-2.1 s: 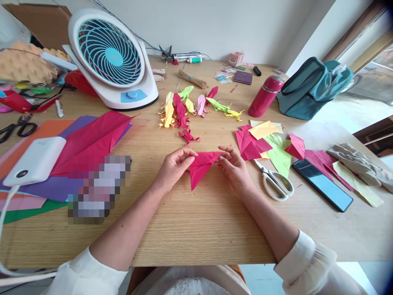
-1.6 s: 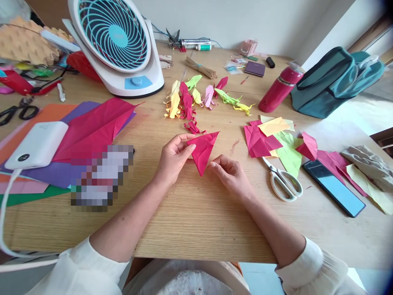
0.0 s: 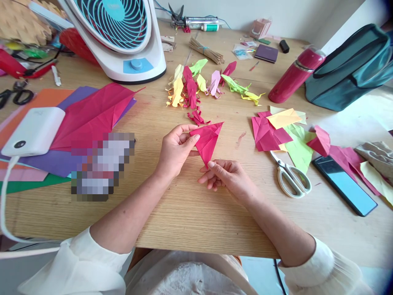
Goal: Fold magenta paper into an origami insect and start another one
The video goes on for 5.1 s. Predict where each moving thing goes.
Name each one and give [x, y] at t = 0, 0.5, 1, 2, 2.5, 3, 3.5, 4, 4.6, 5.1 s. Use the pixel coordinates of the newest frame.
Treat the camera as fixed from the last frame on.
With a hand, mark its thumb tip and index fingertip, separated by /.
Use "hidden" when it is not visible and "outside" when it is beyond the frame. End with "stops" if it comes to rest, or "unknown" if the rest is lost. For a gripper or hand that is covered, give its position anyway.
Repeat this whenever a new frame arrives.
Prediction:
folded magenta paper triangle: [208, 139] [208, 141] [211, 138] [215, 135] [213, 135] [213, 137] [208, 133] [217, 136] [215, 139] [223, 149]
left hand: [202, 136]/[199, 129] [202, 137]/[199, 129] [210, 138]/[206, 134] [218, 157]/[212, 152] [216, 151]/[210, 144] [215, 151]/[210, 142] [210, 147]/[204, 140] [217, 152]/[210, 147] [213, 143]/[203, 146] [214, 156]/[212, 144]
right hand: [207, 161]/[202, 174] [205, 164]/[203, 175] [206, 161]/[205, 173] [205, 162]/[209, 171] [205, 162]/[209, 172] [217, 153]/[206, 170] [213, 162]/[209, 164] [210, 161]/[210, 169] [207, 165]/[208, 172] [212, 160]/[210, 162]

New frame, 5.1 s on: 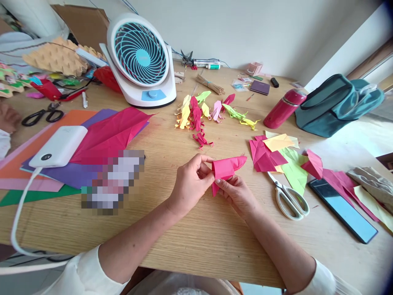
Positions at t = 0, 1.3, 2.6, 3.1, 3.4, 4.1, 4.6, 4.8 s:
left hand: [216, 174]/[215, 164] [214, 171]/[215, 174] [214, 168]/[216, 172] [215, 167]/[216, 171] [214, 167]/[215, 171] [216, 164]/[215, 167] [213, 160]/[209, 165] [213, 159]/[206, 164]

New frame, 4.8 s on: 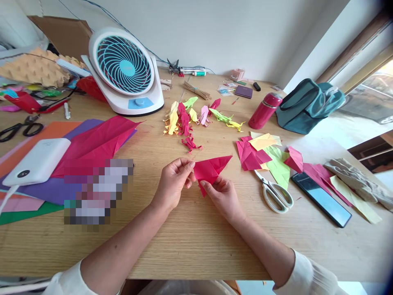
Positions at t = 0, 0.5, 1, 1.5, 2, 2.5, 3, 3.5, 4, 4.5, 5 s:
folded magenta paper triangle: [209, 170] [211, 166] [205, 164] [196, 171] [197, 172] [195, 172] [195, 173] [195, 174] [195, 175] [195, 175] [199, 180]
left hand: [200, 162]/[194, 168] [202, 164]/[194, 164] [205, 173]/[200, 171] [207, 186]/[206, 183] [206, 185]/[202, 184] [207, 184]/[202, 183] [208, 180]/[202, 180] [206, 177]/[200, 177] [205, 175]/[200, 173] [205, 173]/[197, 175] [209, 178]/[203, 178]
right hand: [201, 181]/[199, 182] [204, 179]/[203, 180] [208, 178]/[214, 187] [206, 186]/[215, 193] [204, 187]/[211, 193] [202, 186]/[209, 193] [204, 187]/[209, 193] [202, 187]/[210, 193] [203, 187]/[212, 193] [201, 188]/[208, 193] [202, 183]/[208, 190]

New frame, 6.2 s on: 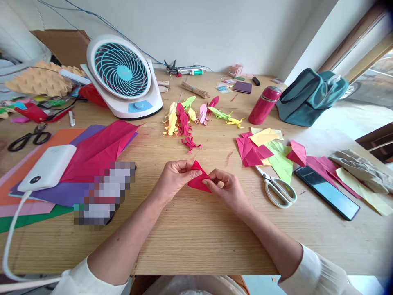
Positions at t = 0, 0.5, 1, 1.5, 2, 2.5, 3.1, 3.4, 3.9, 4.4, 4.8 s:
left hand: [205, 173]/[200, 174] [207, 174]/[203, 174] [206, 173]/[203, 173] [206, 173]/[203, 174] [206, 172]/[201, 170] [205, 170]/[201, 169] [204, 169]/[202, 168] [203, 169]/[202, 168] [203, 168]/[200, 167] [202, 168]/[198, 170] [199, 164]/[198, 170]

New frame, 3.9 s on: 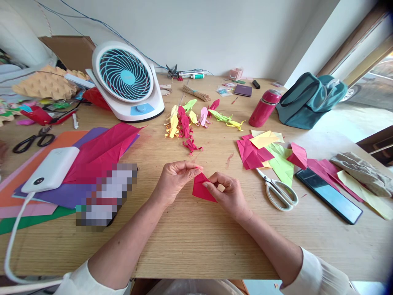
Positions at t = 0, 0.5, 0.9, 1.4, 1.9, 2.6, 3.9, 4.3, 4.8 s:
folded magenta paper triangle: [202, 187] [202, 187] [201, 188] [201, 187] [200, 189] [201, 189] [203, 186] [208, 183] [207, 179]
left hand: [204, 170]/[201, 169] [204, 170]/[199, 172] [201, 167]/[199, 172] [210, 180]/[201, 184] [204, 169]/[199, 178] [202, 168]/[196, 172] [203, 167]/[203, 170] [212, 182]/[209, 179] [209, 178]/[206, 177]
right hand: [204, 183]/[207, 190] [204, 184]/[207, 190] [203, 185]/[206, 191] [203, 184]/[207, 191] [203, 185]/[206, 192] [203, 185]/[206, 191] [205, 180]/[209, 188] [209, 177]/[211, 182] [209, 176]/[211, 181]

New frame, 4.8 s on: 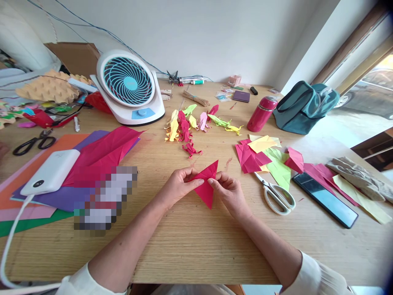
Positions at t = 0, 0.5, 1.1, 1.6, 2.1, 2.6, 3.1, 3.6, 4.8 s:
folded magenta paper triangle: [206, 183] [205, 183] [207, 180] [211, 177] [211, 178] [207, 182] [208, 181] [212, 179] [226, 186]
left hand: [208, 181]/[205, 180] [208, 178]/[202, 182] [209, 182]/[206, 179] [209, 182]/[204, 182] [208, 179]/[202, 182] [207, 179]/[201, 182] [207, 181]/[203, 182] [208, 177]/[203, 179] [210, 184]/[212, 190]
right hand: [209, 179]/[210, 184] [206, 182]/[205, 183] [210, 178]/[208, 178] [215, 173]/[215, 174] [207, 180]/[205, 178] [201, 187]/[201, 184] [201, 186]/[201, 185] [205, 183]/[204, 181] [211, 187]/[213, 187]

